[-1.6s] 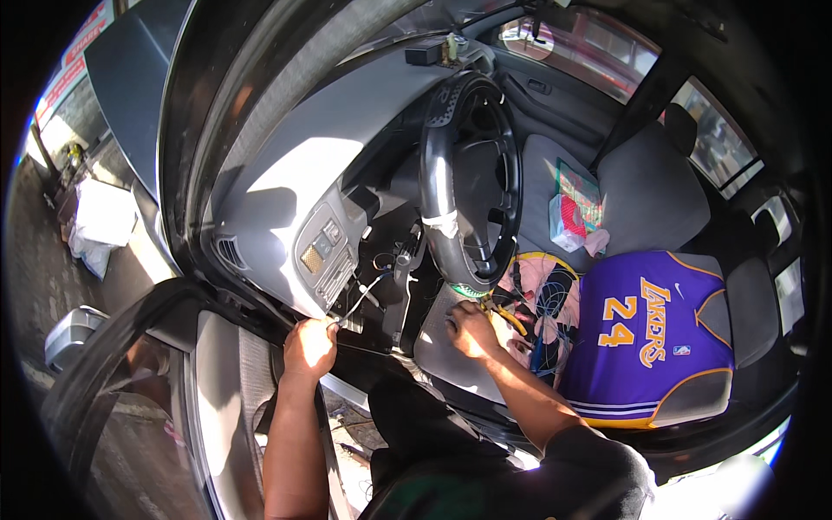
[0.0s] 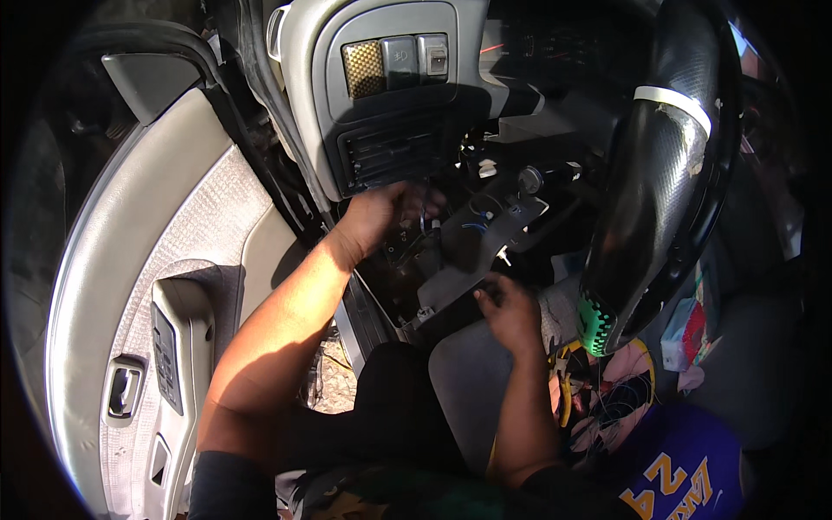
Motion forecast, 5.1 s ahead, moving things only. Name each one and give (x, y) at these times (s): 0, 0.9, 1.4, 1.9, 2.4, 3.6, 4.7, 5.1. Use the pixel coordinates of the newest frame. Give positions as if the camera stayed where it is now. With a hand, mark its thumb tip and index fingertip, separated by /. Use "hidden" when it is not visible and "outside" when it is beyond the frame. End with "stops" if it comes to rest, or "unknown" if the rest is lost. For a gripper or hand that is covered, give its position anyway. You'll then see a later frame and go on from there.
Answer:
thin blue wire: (424, 218) (470, 209) (439, 220) (434, 244) (465, 290) (430, 304) (456, 198) (433, 199)
left hand: (417, 176)/(439, 181) (450, 131)/(453, 134) (420, 167)/(426, 169) (422, 268)/(421, 256) (429, 301)/(434, 289) (396, 277)/(397, 264) (448, 115)/(447, 111) (430, 139)/(425, 133)
right hand: (478, 292)/(486, 276) (480, 290)/(489, 276) (479, 292)/(489, 274) (479, 291)/(486, 280) (467, 303)/(459, 286) (530, 310)/(518, 308) (467, 344)/(461, 308) (485, 328)/(479, 301)

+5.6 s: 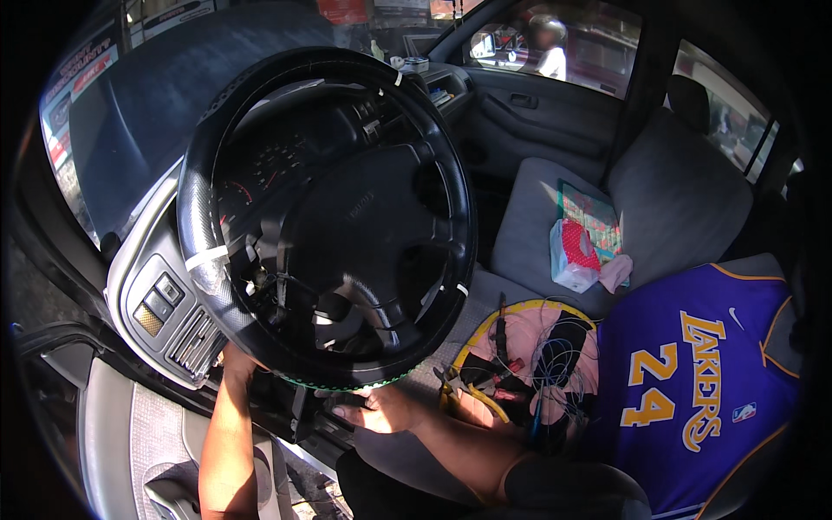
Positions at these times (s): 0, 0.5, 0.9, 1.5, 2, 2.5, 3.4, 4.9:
thin blue wire: (279, 361) (266, 392) (265, 410) hidden hidden (286, 431) (324, 409) (286, 403)
yellow-handled pliers: (468, 393) (468, 393) (468, 393) (468, 393) (468, 393) (462, 385) (387, 427) (348, 428)
left hand: (242, 325)/(246, 320) (268, 400)/(262, 394) (273, 404)/(263, 396) (250, 408)/(237, 385) (242, 415)/(235, 403) (270, 440)/(266, 431) (320, 423)/(318, 415) (292, 412)/(287, 406)
right hand: (337, 410)/(321, 378) (322, 423)/(297, 405) (292, 409)/(275, 398) (259, 408)/(250, 397) (218, 455)/(199, 437) (465, 414)/(481, 374) (400, 446)/(409, 426) (373, 444)/(363, 422)

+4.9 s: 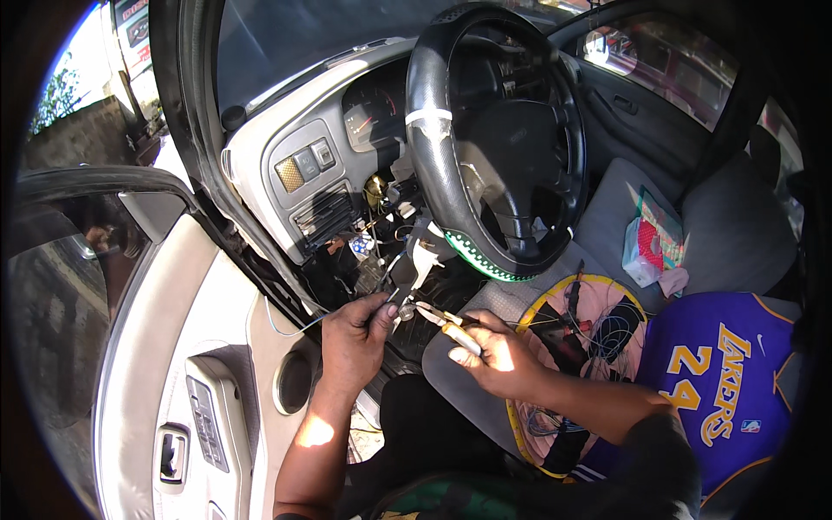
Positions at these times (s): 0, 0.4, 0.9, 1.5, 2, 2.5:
thin blue wire: (386, 298) (384, 304) (363, 303) (331, 290) (357, 263) hidden
yellow-handled pliers: (450, 328) (433, 320) (429, 315) (431, 320) (515, 295) (526, 305)
left hand: (391, 307)/(386, 301) (404, 314)/(396, 303) (409, 318)/(390, 316) (402, 314)/(364, 318) (354, 265)/(357, 256) (361, 235)/(357, 227)
right hand: (457, 355)/(452, 333) (436, 347)/(430, 318) (427, 340)/(419, 316) (411, 334)/(419, 334) (511, 311)/(525, 299) (409, 297)/(404, 290)

